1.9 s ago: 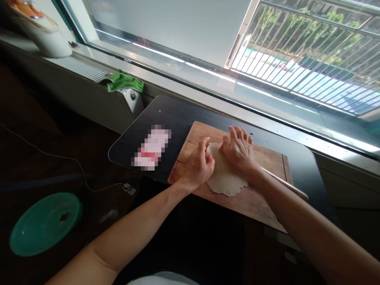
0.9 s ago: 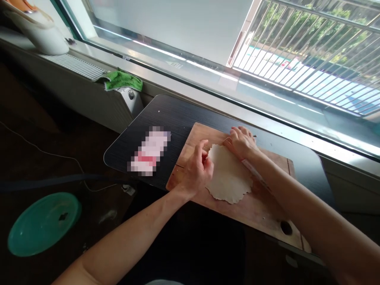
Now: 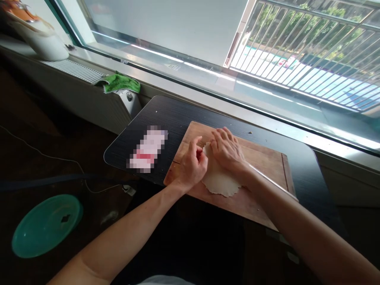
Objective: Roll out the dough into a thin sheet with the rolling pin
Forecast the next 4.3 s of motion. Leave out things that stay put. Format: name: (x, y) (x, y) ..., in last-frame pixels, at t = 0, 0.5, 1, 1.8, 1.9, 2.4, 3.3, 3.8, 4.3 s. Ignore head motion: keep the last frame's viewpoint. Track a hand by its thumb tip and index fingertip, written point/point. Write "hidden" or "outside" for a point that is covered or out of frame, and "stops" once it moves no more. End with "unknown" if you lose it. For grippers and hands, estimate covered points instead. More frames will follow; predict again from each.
wooden rolling pin: (254, 170) (255, 166) (256, 167) (261, 183) (262, 177) (255, 169) (252, 171) (257, 179) (255, 176)
sheet of dough: (223, 169) (221, 164) (215, 162) (223, 171) (225, 170) (226, 169) (224, 170) (218, 171) (219, 171)
left hand: (202, 153)/(203, 137) (213, 148)/(205, 129) (199, 158)/(190, 133) (204, 162)/(202, 140) (203, 162)/(201, 140) (203, 162)/(201, 141) (202, 164)/(202, 141) (200, 163)/(200, 141) (200, 162)/(200, 140)
right hand: (215, 134)/(213, 128) (249, 148)/(247, 150) (254, 162)/(253, 163) (220, 144)/(218, 144) (222, 141)/(222, 138) (220, 139)/(223, 130) (225, 138)/(225, 128) (220, 139)/(220, 129) (221, 135)/(220, 127)

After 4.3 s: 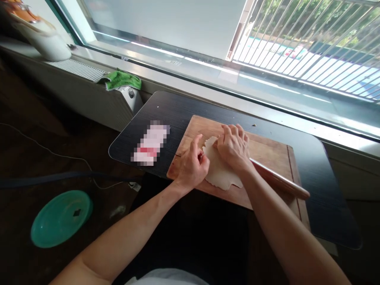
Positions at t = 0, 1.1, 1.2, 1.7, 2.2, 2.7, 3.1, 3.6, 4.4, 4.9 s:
wooden rolling pin: (259, 168) (259, 160) (256, 165) (257, 160) (257, 153) (255, 149) (261, 156) (277, 164) (259, 173) (264, 166)
sheet of dough: (223, 163) (226, 161) (222, 164) (223, 162) (224, 160) (222, 159) (219, 155) (227, 163) stops
left hand: (203, 154)/(202, 133) (203, 155)/(202, 134) (203, 155)/(203, 134) (203, 155)/(203, 135) (202, 155)/(202, 134) (202, 154)/(201, 132) (212, 140)/(201, 114) (215, 158)/(208, 134) (208, 149)/(209, 126) (207, 154)/(209, 133)
right hand: (224, 127)/(223, 120) (225, 126)/(226, 121) (221, 129)/(219, 122) (222, 127)/(222, 117) (225, 120)/(228, 112) (230, 116)/(230, 106) (266, 144)/(262, 148) (285, 152)/(276, 156) (258, 152)/(252, 150) (233, 129)/(232, 123)

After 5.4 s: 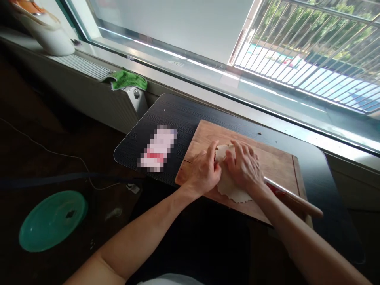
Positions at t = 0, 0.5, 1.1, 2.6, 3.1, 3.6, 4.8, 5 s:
wooden rolling pin: (268, 184) (267, 184) (264, 164) (258, 168) (257, 168) (258, 172) (258, 159) (259, 167)
sheet of dough: (235, 175) (234, 173) (236, 170) (229, 164) stops
left hand: (215, 162)/(218, 140) (214, 161)/(219, 139) (213, 162)/(218, 139) (255, 147)/(251, 135) (253, 147)/(248, 135) (253, 153)/(247, 138) (257, 139)/(250, 124) (259, 149)/(250, 132)
right hand: (230, 146)/(232, 136) (227, 142)/(230, 133) (235, 128)/(235, 128) (284, 164)/(280, 157) (282, 163)/(279, 156) (283, 166)/(278, 159) (282, 151)/(284, 145) (282, 160)/(283, 152)

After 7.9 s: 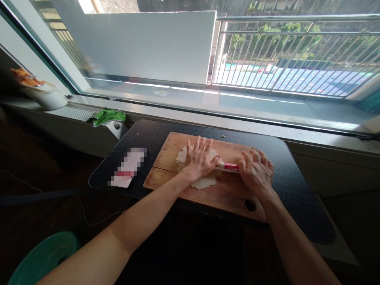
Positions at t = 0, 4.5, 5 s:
wooden rolling pin: (226, 166) (228, 152) (228, 153)
left hand: (218, 150)/(211, 135) (220, 131)/(212, 128) (221, 131)/(213, 128)

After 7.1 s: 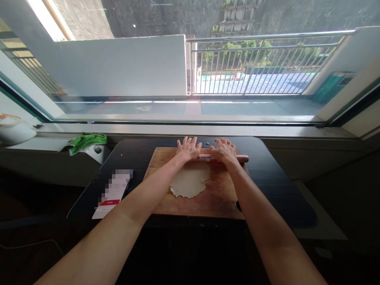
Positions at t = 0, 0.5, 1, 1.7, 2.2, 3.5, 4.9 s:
wooden rolling pin: (213, 158) (214, 158) (215, 157) (215, 164) (214, 161) (213, 165) (214, 176)
left hand: (201, 144)/(196, 139) (200, 143)/(198, 137) (200, 138)/(197, 132) (202, 145)/(196, 140) (202, 144)/(195, 139) (179, 147)/(183, 144) (179, 150)/(181, 145)
right hand: (212, 147)/(215, 143) (213, 146)/(216, 144) (213, 143)/(216, 141) (212, 151)/(213, 151) (212, 149)/(213, 148) (213, 162)/(215, 162) (215, 162)/(216, 164)

